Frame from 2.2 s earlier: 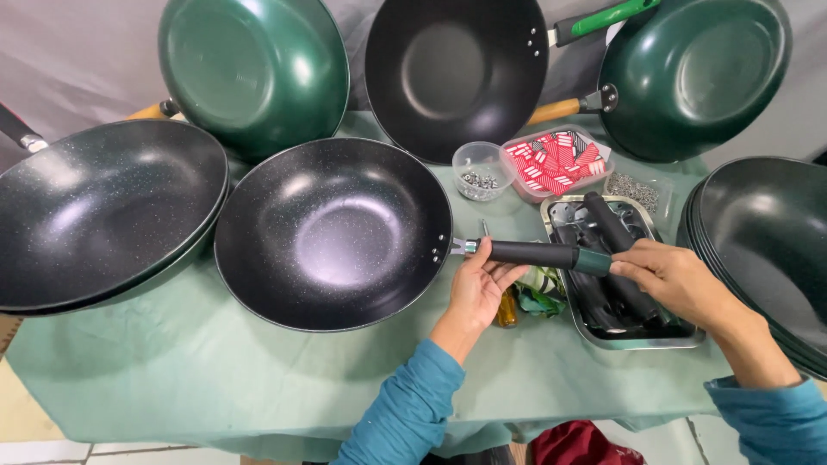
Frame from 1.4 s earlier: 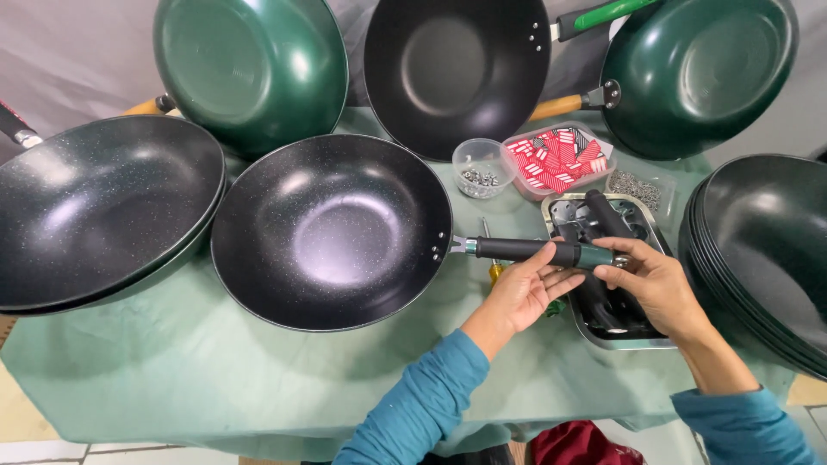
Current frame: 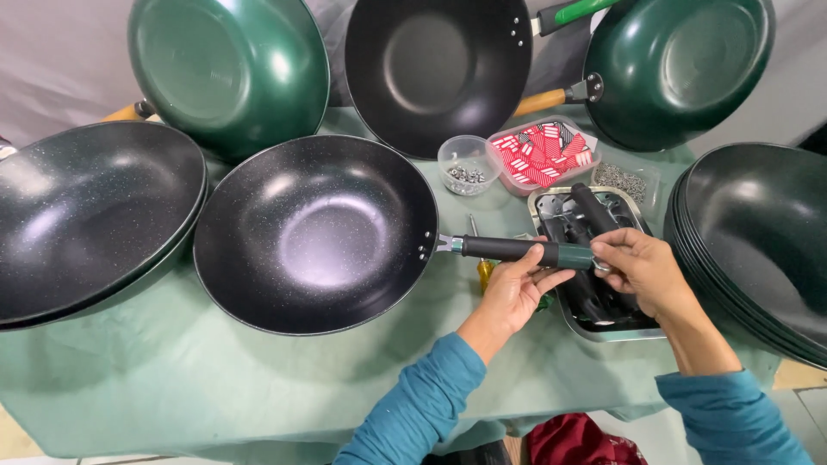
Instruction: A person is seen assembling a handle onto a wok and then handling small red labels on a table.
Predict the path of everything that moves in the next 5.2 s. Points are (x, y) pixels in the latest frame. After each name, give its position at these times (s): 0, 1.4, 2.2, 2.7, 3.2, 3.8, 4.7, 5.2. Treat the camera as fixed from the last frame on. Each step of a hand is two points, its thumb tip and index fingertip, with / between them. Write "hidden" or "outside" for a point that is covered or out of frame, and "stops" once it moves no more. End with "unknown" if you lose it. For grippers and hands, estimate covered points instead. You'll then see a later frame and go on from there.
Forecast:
right hand: (596, 246)/(596, 246) (605, 248)/(616, 284) (602, 261)/(596, 265) (597, 254)/(592, 237) (597, 270)/(589, 242) (596, 248)/(587, 243) (598, 254)/(595, 259) (596, 254)/(595, 234)

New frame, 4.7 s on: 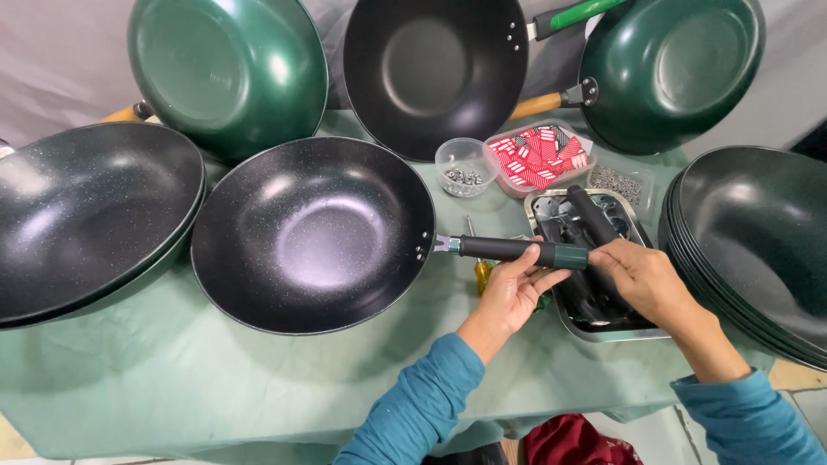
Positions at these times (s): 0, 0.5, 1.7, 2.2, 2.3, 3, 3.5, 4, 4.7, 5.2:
right hand: (597, 256)/(594, 262) (595, 256)/(594, 237) (593, 250)/(582, 243) (590, 270)/(586, 241) (587, 271)/(586, 241) (585, 283)/(578, 252) (596, 278)/(594, 251) (597, 262)/(590, 257) (595, 277)/(589, 255) (586, 249)/(585, 283)

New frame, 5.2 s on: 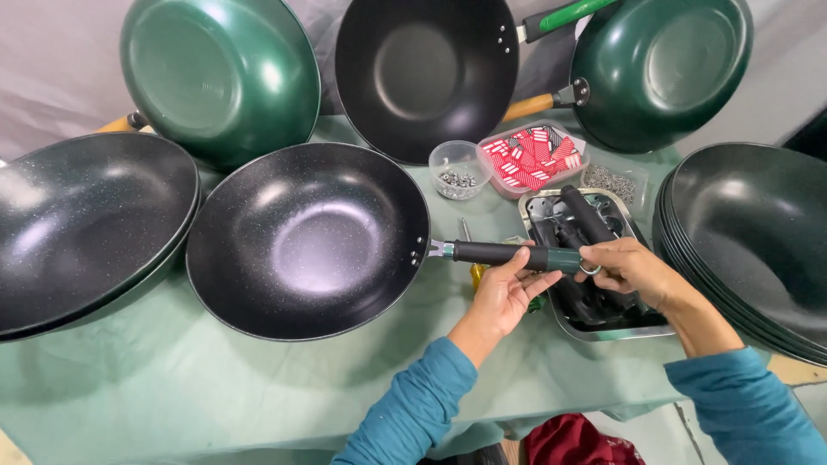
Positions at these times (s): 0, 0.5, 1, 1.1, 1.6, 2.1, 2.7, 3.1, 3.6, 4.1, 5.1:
black speckled wok with black and green handle: (310, 242) (311, 241) (310, 240) (310, 240) (317, 239) (342, 223) stops
metal hanging ring screw: (589, 265) (591, 263) (589, 261) (588, 261) (591, 263) (608, 246) stops
red and white striped tag: hidden hidden hidden hidden hidden hidden hidden hidden hidden (575, 166) (522, 233)
left hand: (525, 250)/(532, 246) (527, 249)/(533, 244) (524, 248)/(532, 238) (524, 247)/(532, 238) (527, 247)/(538, 243) (539, 264)/(559, 285) (533, 168)/(544, 160) (538, 176)/(545, 162) (548, 172)/(549, 171) (571, 162)/(568, 158) (521, 228)/(519, 225)
right hand: (581, 248)/(581, 282) (588, 242)/(585, 275) (582, 242)/(585, 266) (581, 241)/(585, 266) (583, 243)/(588, 269) (584, 237)/(587, 262) (547, 175)/(554, 173) (553, 174)/(551, 174) (605, 164)/(604, 171) (611, 174)/(614, 178) (579, 201)/(570, 201)

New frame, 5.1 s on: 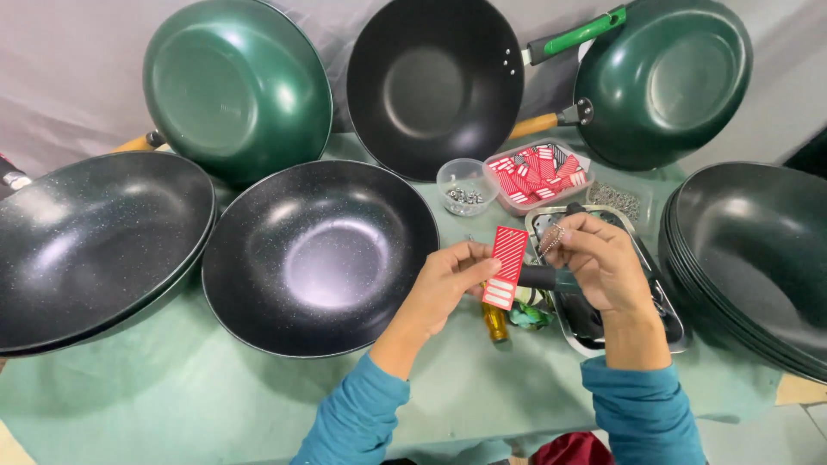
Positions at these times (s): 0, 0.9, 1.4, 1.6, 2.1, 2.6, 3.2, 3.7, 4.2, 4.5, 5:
red and white striped tag: (504, 267) (522, 238) (501, 231) (498, 231) (490, 287) (477, 314) (477, 315) (481, 323) (458, 322) stops
small metal ball chain: (553, 238) (553, 255) hidden hidden hidden hidden hidden hidden (499, 307) (495, 307) (484, 304)
left hand: (502, 264)/(502, 258) (517, 236)/(516, 231) (495, 235)/(498, 228) (492, 237)/(494, 232) (486, 287)/(488, 280) (474, 313)/(475, 307) (474, 314)/(472, 310) (478, 321)/(480, 314) (456, 325)/(469, 298) (457, 311)/(467, 301) (461, 291)/(479, 302)
right hand: (563, 235)/(554, 235) (547, 246)/(544, 247) (642, 174)/(632, 168) (611, 186)/(606, 180) (507, 279)/(488, 296) (483, 313)/(472, 310) (485, 317)/(485, 318) (493, 310)/(490, 306) (506, 303)/(499, 300) (500, 307)/(495, 301) (481, 309)/(483, 302)

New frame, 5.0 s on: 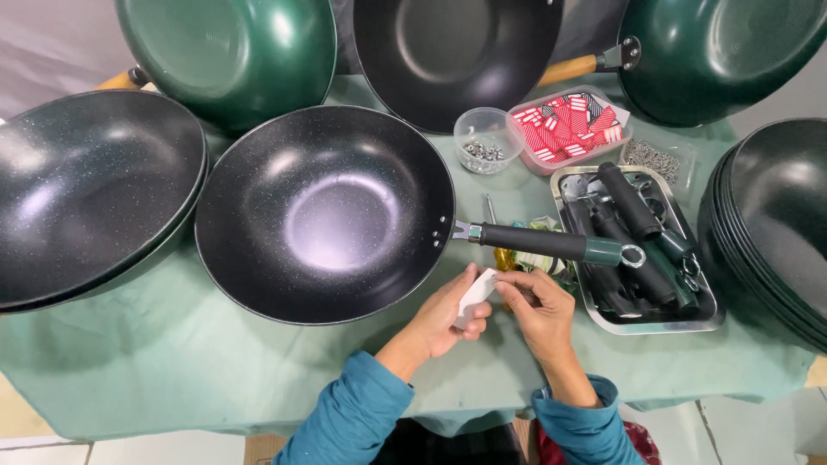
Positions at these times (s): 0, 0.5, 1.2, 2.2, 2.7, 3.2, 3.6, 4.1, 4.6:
red and white striped tag: (476, 297) (479, 297) (493, 304) (495, 282) (487, 289) (485, 291) (504, 287) (544, 283) (610, 300)
small metal ball chain: (499, 279) (498, 276) (497, 279) (493, 287) (484, 293) (492, 291) (509, 283) (562, 275) (630, 283)
left hand: (474, 262)/(492, 274) (478, 269)/(498, 276) (492, 285)/(494, 278) (486, 288)/(485, 285) (475, 288)/(469, 288) (463, 272)/(466, 273) (488, 264)/(491, 261) (546, 248)/(546, 245) (608, 280)/(602, 278)
right hand: (495, 284)/(498, 277) (499, 281)/(501, 277) (497, 284)/(499, 280) (492, 294)/(492, 269) (496, 289)/(482, 271) (504, 287)/(503, 279) (534, 294)/(525, 276) (576, 296)/(577, 275) (648, 284)/(646, 268)

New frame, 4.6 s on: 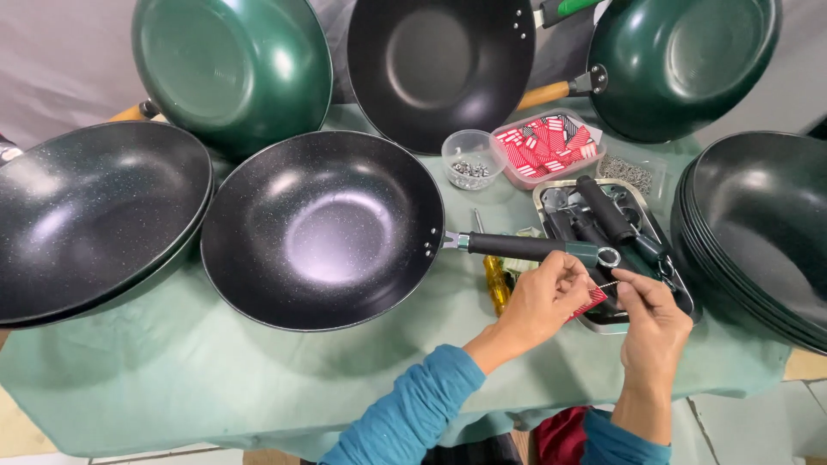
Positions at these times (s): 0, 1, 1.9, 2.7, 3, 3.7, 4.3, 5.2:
small metal ball chain: (606, 284) (604, 270) (609, 271) (608, 275) (607, 274) (613, 272) (604, 267) (611, 255)
left hand: (585, 281)/(580, 281) (594, 282)/(597, 271) (597, 292)/(597, 285) (595, 298)/(597, 288) (593, 296)/(601, 274) (601, 297)/(606, 283) (601, 281)/(598, 270) (607, 258)/(602, 252)
right hand: (624, 286)/(621, 271) (609, 272)/(617, 236) (613, 272)/(621, 230) (612, 276)/(612, 231) (614, 277)/(608, 242) (613, 275)/(618, 232) (608, 273)/(614, 260) (610, 261)/(614, 259)

